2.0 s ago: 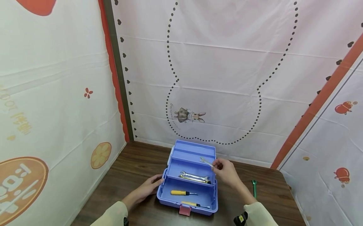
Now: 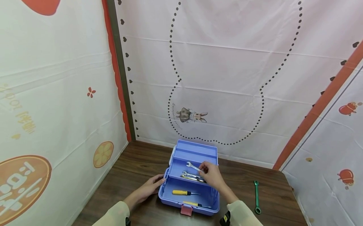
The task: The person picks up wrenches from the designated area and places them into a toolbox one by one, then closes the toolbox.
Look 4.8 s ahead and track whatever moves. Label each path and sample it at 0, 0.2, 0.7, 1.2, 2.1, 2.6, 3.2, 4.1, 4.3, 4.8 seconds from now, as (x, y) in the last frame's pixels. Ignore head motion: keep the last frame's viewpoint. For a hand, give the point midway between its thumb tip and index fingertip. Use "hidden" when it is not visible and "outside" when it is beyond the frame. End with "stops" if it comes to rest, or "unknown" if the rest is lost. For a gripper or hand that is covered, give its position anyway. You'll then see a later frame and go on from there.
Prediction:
small silver wrench: (195, 168) (195, 169) (194, 173) (193, 174) (192, 175) (193, 175) (196, 175) stops
right hand: (197, 172) (197, 173) (196, 177) (195, 178) (195, 177) (196, 175) (200, 175) (227, 174) (232, 175) (245, 178)

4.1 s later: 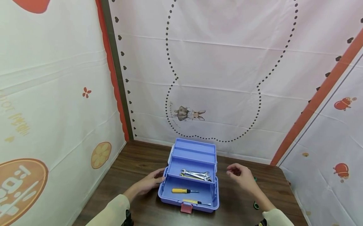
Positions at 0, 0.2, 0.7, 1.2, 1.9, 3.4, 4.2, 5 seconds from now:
green wrench: (256, 203) (256, 203) (256, 203) (256, 203) (256, 203) (255, 192) (253, 191) (252, 190)
right hand: (226, 172) (231, 173) (243, 175) (252, 179) (258, 185) (255, 193) (255, 196) (254, 197)

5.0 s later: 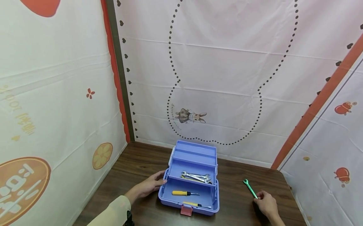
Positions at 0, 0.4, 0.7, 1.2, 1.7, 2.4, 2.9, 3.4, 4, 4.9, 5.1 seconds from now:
green wrench: (252, 191) (253, 191) (252, 191) (252, 191) (248, 187) (236, 177) (228, 173) (224, 170) (212, 168) (196, 169) (195, 169)
right hand: (255, 200) (255, 200) (255, 200) (256, 199) (252, 196) (240, 184) (233, 180) (228, 176) (217, 174) (200, 174) (198, 174)

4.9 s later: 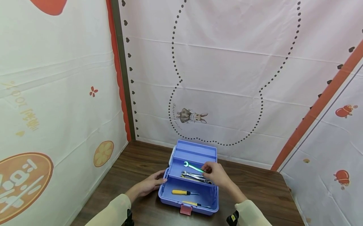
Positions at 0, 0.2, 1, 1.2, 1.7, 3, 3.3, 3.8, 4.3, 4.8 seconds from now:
green wrench: (196, 169) (195, 169) (192, 173) (192, 173) (191, 173) (193, 178) stops
right hand: (200, 173) (198, 173) (194, 177) (194, 177) (192, 178) (197, 173) (200, 174) (207, 172) (216, 170) (219, 165)

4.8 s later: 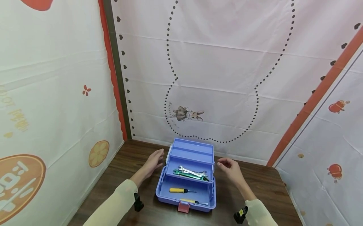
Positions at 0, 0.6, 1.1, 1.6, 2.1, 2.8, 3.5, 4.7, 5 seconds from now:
left hand: (160, 150) (164, 150) (166, 150) (167, 156) (166, 158) (166, 158) (166, 154) (164, 152) (163, 152)

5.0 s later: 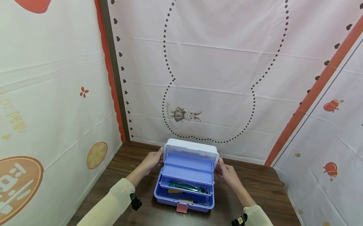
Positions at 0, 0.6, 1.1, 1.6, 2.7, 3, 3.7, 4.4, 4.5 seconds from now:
blue toolbox with white lid: (187, 176) (187, 178) (187, 180) (186, 183) (185, 186) stops
left hand: (161, 153) (161, 154) (160, 159) (159, 165) (155, 177) (155, 179) (155, 178) (161, 168) (161, 168)
right hand: (216, 162) (216, 165) (216, 170) (215, 178) (210, 189) (209, 191) (209, 190) (200, 185) (196, 187)

